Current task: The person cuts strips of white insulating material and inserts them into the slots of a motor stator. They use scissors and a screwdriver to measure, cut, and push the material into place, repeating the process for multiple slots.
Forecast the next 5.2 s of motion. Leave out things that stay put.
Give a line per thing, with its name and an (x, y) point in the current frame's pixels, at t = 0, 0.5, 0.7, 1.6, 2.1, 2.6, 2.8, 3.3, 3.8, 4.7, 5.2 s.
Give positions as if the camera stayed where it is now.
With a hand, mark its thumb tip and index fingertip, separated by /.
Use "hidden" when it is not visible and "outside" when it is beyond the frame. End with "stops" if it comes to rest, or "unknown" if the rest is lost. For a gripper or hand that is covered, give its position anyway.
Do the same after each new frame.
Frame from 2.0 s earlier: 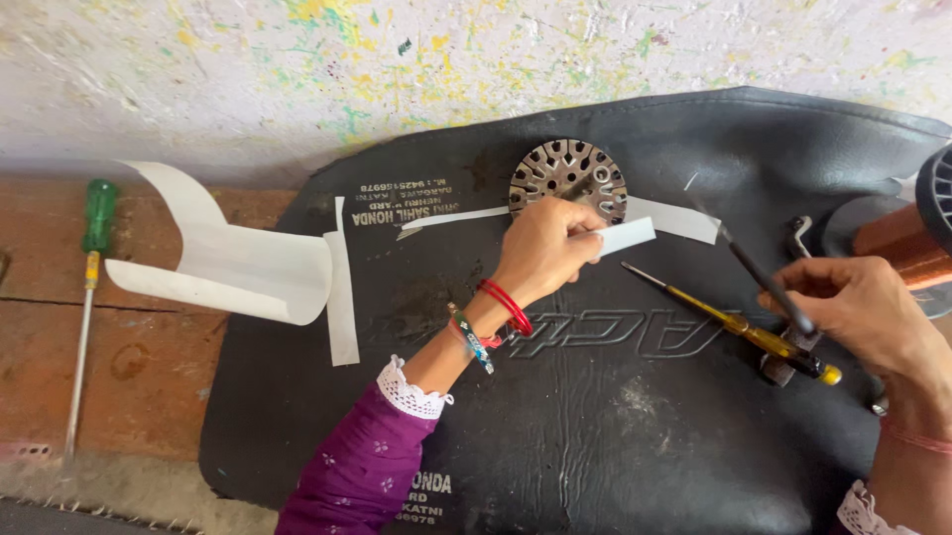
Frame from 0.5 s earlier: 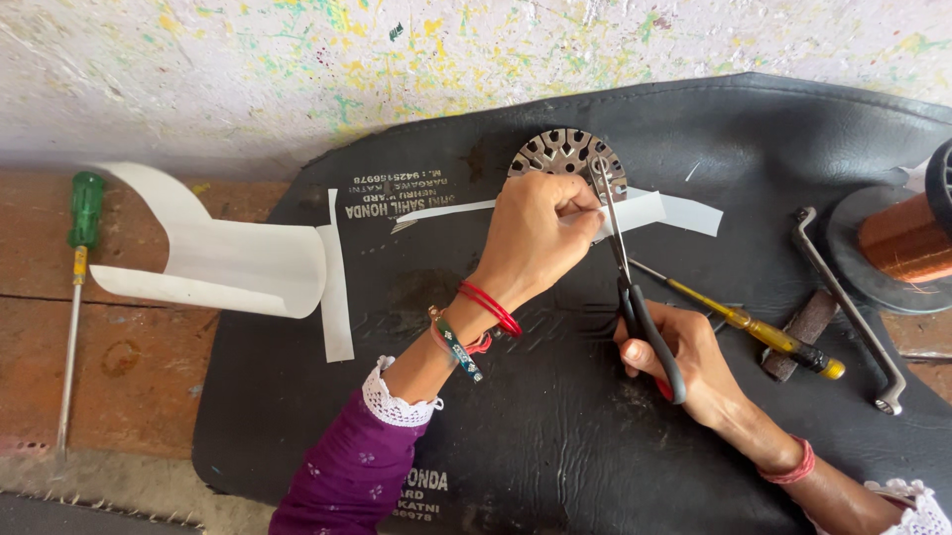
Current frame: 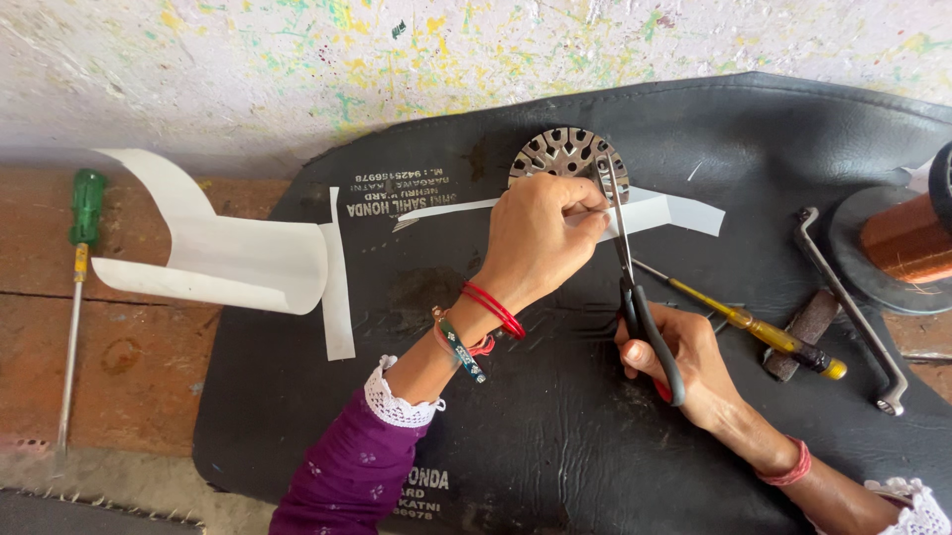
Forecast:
scissors with black and red handles: (628, 279) (623, 280) (622, 281) (754, 202) (762, 219) (769, 240) stops
short white insulation strip: (625, 218) (622, 220) (605, 226) (441, 247) (459, 251) (482, 256) stops
small white insulation piece: hidden hidden (638, 213) (639, 214) (639, 214) (642, 214) (644, 219) (645, 216) (633, 225) (608, 269) (611, 273)
left hand: (604, 214)/(605, 213) (599, 215)/(600, 214) (601, 219)/(599, 216) (509, 229)/(507, 225) (560, 235)/(545, 234) (613, 281)/(593, 268) (610, 280)/(591, 270) (611, 281)/(594, 274) (607, 234)/(600, 233) (597, 256)/(595, 256) (599, 257)/(594, 262)
right hand: (623, 347)/(624, 349) (609, 349)/(622, 355) (607, 349)/(623, 358) (725, 253)/(756, 250) (772, 273)/(808, 260) (647, 218)/(653, 200) (659, 214)/(661, 203) (642, 229)/(655, 199) (652, 213)/(653, 202) (622, 263)/(616, 248) (641, 279)/(632, 269)

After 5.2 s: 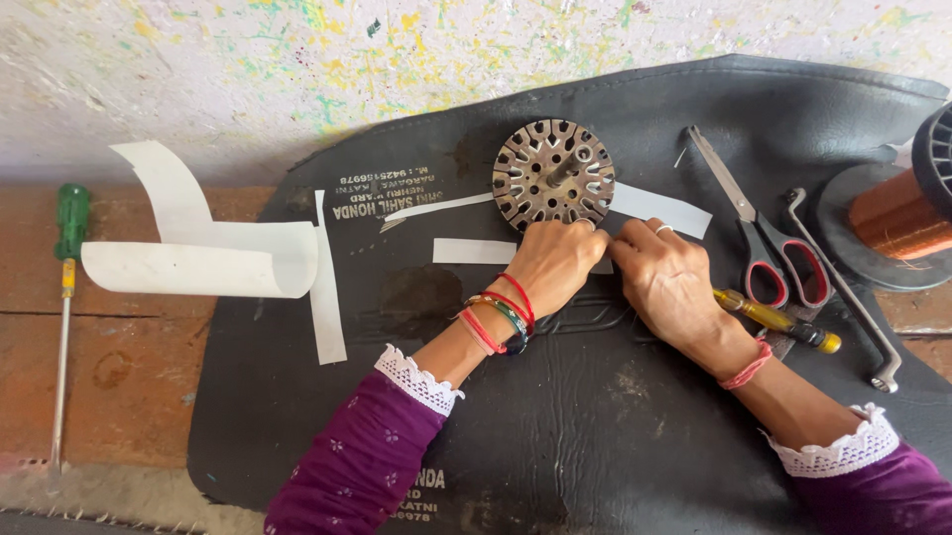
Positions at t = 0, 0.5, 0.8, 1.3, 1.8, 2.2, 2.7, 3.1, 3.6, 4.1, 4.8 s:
yellow-handled screwdriver: (735, 302) (735, 302) (629, 252) (739, 298) (739, 298) (739, 298) (739, 298) (739, 298) (739, 298) (739, 298) (679, 220)
left hand: (591, 249)/(586, 253) (594, 251)/(591, 251) (603, 267)/(594, 245) (596, 263)/(587, 249) (591, 260)/(589, 247) (593, 258)/(584, 255) (584, 251)/(586, 251) (585, 260)/(589, 257) (586, 261)/(588, 252) (580, 270)/(588, 250) (618, 278)/(589, 251)
right hand: (632, 267)/(623, 258) (630, 255)/(615, 238) (643, 257)/(650, 245) (604, 275)/(604, 242) (613, 264)/(610, 243) (613, 264)/(609, 248) (612, 266)/(609, 261) (622, 264)/(607, 262) (620, 259)/(606, 258) (625, 266)/(616, 260) (667, 251)/(698, 234)

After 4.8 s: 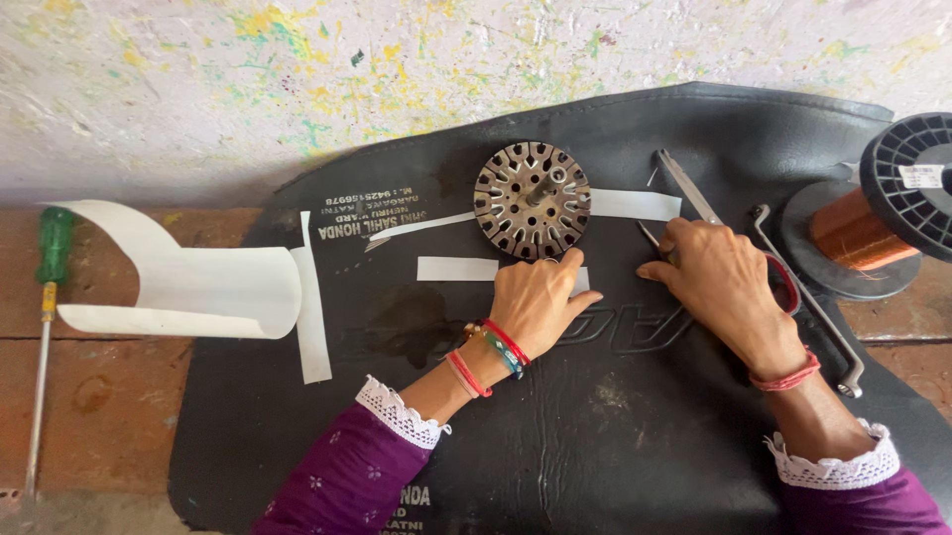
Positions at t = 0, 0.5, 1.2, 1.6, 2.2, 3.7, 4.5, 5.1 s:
yellow-handled screwdriver: (654, 241) (636, 251) (709, 314) (711, 315) (718, 310) stops
left hand: (599, 296)/(571, 270) (568, 292)/(586, 276) (555, 294)/(557, 294) (556, 296)/(562, 295) (556, 300)/(559, 298) stops
right hand: (645, 270)/(674, 252) (648, 263)/(643, 252) (624, 292)/(617, 276) (624, 294)/(618, 283) stops

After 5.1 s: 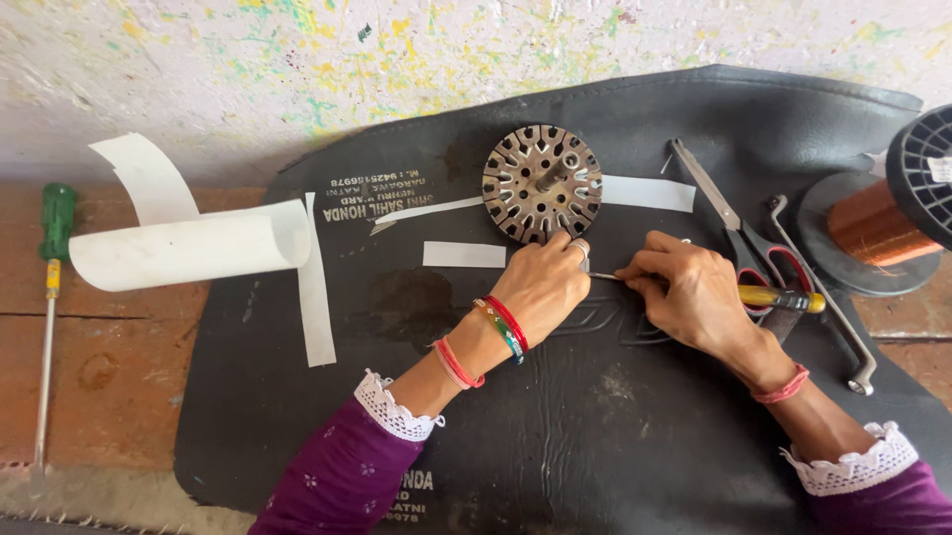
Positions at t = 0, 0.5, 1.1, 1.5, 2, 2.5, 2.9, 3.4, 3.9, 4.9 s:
yellow-handled screwdriver: (723, 293) (713, 297) (720, 288) (626, 260) (724, 331) stops
small white insulation piece: (585, 265) (580, 265) (575, 272) (572, 277) (589, 278) (584, 276) (589, 280) (590, 280) (593, 284) (588, 276)
left hand: (565, 287)/(562, 290) (562, 283)/(561, 282) (549, 285)/(565, 267) (564, 274)/(563, 259) (585, 280)/(600, 240) (574, 268)/(587, 239) (577, 261)/(599, 237) (577, 266)/(599, 238) (573, 273)/(592, 254) (589, 291)/(591, 254)
right hand: (633, 281)/(627, 274) (630, 285)/(621, 278) (637, 282)/(633, 270) (637, 268)/(640, 255) (604, 292)/(602, 261) (600, 283)/(595, 255) (607, 276)/(596, 256) (608, 274)/(608, 270) (616, 278)/(611, 273) (600, 289)/(596, 258)

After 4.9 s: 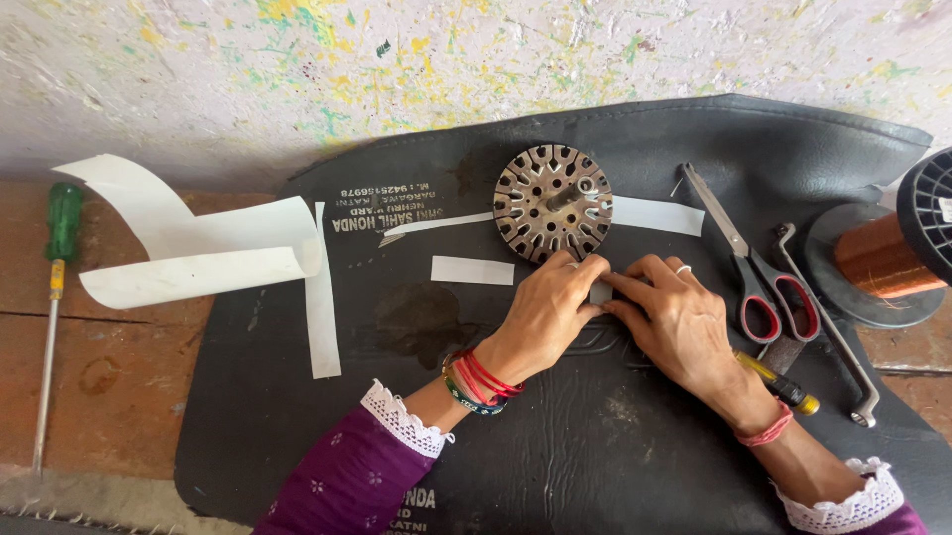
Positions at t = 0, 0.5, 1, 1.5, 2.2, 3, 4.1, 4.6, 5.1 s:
left hand: (599, 308)/(604, 271) (599, 308)/(598, 284) (598, 299)/(604, 283) (595, 297)/(601, 287) (591, 304)/(596, 285) (593, 303)/(599, 284) (606, 288)/(597, 289) (614, 288)/(602, 289) (613, 294)/(596, 286)
right hand: (611, 306)/(608, 275) (614, 304)/(610, 287) (619, 305)/(610, 294) (636, 316)/(618, 303) (639, 287)/(635, 263) (646, 288)/(654, 277) (620, 306)/(621, 288) (621, 307)/(623, 293) (627, 304)/(627, 290)

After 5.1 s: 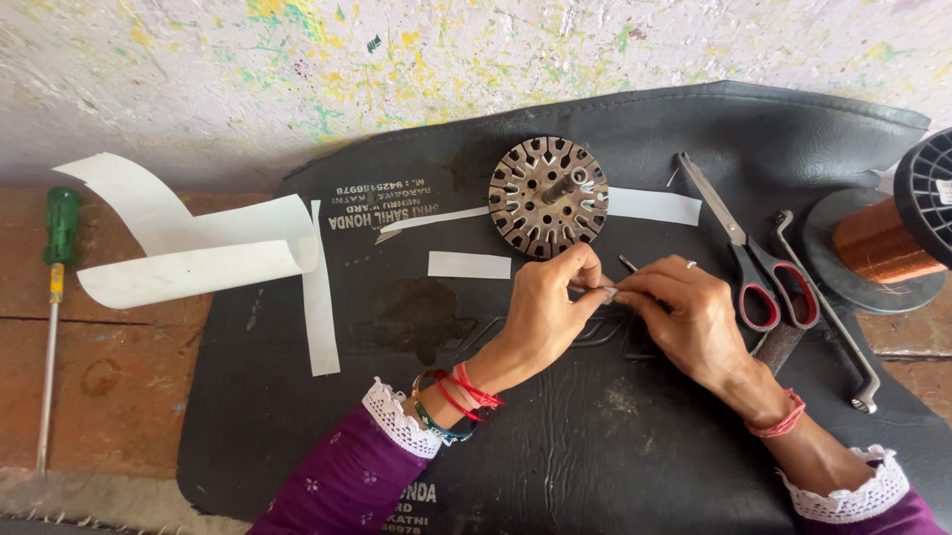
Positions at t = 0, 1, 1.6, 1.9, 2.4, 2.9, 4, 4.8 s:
small white insulation piece: (608, 294) (590, 280) (602, 291) (601, 295) (603, 297) (604, 296) (607, 311) (610, 299)
left hand: (611, 289)/(593, 281) (577, 273)/(581, 264) (597, 280)/(605, 269) (599, 281)/(605, 274) (603, 283)/(606, 275) (602, 278)/(608, 272) (606, 295)/(608, 291) (609, 286)/(610, 280)

